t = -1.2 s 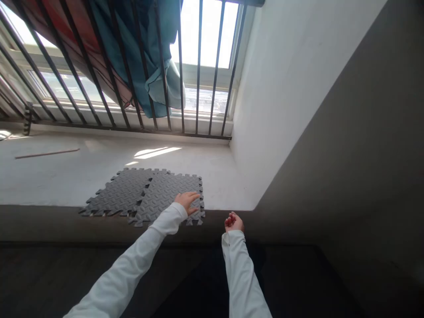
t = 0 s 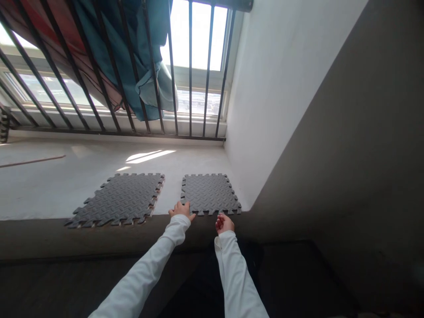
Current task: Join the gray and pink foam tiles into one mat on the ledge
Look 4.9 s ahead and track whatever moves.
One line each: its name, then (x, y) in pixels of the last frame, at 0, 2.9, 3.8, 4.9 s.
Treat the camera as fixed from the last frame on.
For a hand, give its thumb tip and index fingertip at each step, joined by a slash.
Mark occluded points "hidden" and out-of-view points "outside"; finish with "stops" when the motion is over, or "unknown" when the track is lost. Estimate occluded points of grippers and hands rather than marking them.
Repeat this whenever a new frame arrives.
gray foam tile: (122, 198) (119, 196) (109, 187) (109, 188)
left hand: (194, 214)/(189, 206) (155, 199)/(158, 200) (137, 194)/(138, 194) (126, 206)/(128, 207)

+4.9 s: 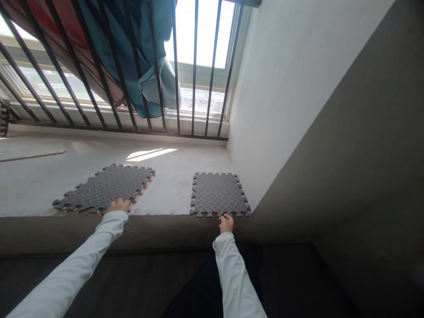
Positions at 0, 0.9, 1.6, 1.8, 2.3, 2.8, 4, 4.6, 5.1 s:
gray foam tile: (110, 187) (112, 187) (114, 185) (113, 186) (155, 194) (176, 195) (166, 192) (164, 192) (164, 195)
left hand: (127, 205)/(128, 206) (127, 206)/(129, 206) (127, 204)/(132, 205) (128, 207)/(130, 203) (184, 208)/(185, 200) (202, 218)/(205, 213) (194, 209)/(194, 204) stops
right hand: (219, 216)/(223, 213) (220, 217)/(222, 214) (220, 216)/(222, 214) (219, 215)/(221, 214) (220, 217)/(222, 215) (219, 216)/(221, 215) (212, 229)/(215, 213) stops

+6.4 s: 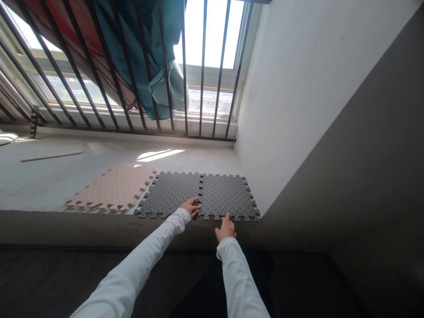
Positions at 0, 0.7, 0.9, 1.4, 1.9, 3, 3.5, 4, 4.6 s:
pink foam tile: (115, 187) (115, 187) (115, 187) (115, 187) (115, 187) (115, 187) (115, 187) (112, 187) (198, 203)
left hand: (197, 210)/(200, 207) (201, 205)/(202, 193) (201, 202)/(201, 193) (202, 195)/(201, 186) (203, 194)/(203, 187) (205, 190)/(204, 183) (154, 204)/(154, 195) (132, 201)/(131, 203) (188, 237)/(192, 214)
right hand: (219, 230)/(220, 219) (219, 230)/(220, 220) (221, 229)/(220, 219) (223, 227)/(221, 219) (226, 226)/(222, 217) (226, 225)/(224, 215) (222, 230)/(222, 218) (223, 228)/(222, 219) (227, 228)/(228, 220)

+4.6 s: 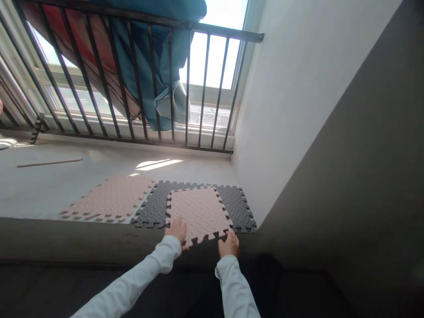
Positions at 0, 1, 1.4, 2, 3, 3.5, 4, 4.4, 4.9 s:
pink foam tile: (197, 213) (204, 194) (216, 183) (219, 176) (220, 175) stops
left hand: (185, 249)/(190, 224) (180, 212)/(183, 209) (196, 195)/(198, 196) (217, 203)/(211, 194) (215, 195)/(205, 186) (214, 195)/(213, 188) (215, 193)/(213, 187) (215, 192)/(212, 186) (226, 194)/(221, 186)

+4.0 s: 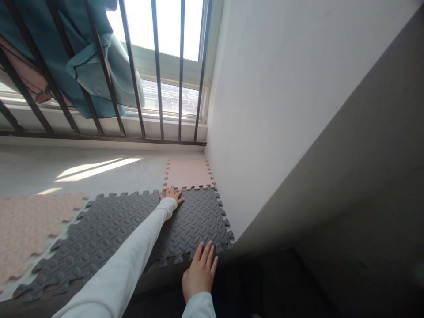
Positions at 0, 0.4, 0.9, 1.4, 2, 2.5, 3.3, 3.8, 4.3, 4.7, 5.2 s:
pink foam tile: (26, 231) (26, 231) (26, 231) (26, 231) (26, 231) (26, 231) (26, 231) (26, 231) (26, 231) (1, 238) (11, 226)
left hand: (184, 198)/(181, 190) (183, 197)/(180, 189) (198, 197)/(192, 187) (202, 194)/(199, 187) (209, 194)/(206, 188) (214, 195)/(214, 187) (195, 194)/(188, 186) (177, 194)/(174, 188) (94, 233)/(95, 226) (3, 287)/(15, 275) (40, 235)/(34, 243)

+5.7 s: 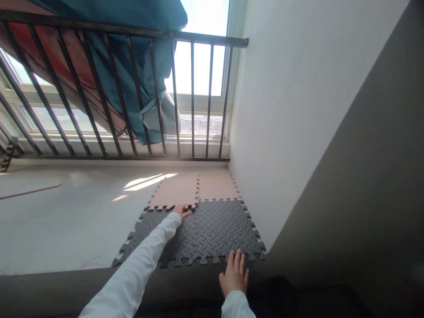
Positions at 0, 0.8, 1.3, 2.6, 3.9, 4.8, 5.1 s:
pink foam tile: (176, 191) (168, 185) (168, 182) (168, 181) (173, 179) (172, 181) (170, 181)
left hand: (188, 212)/(185, 206) (161, 248)/(158, 222) (160, 249)/(158, 223) unknown
right hand: (229, 276)/(232, 252) (194, 215)/(196, 207) (195, 204)/(195, 203) (194, 199)/(195, 197) (193, 200)/(194, 197) (195, 200)/(192, 198) (194, 199)/(191, 199)

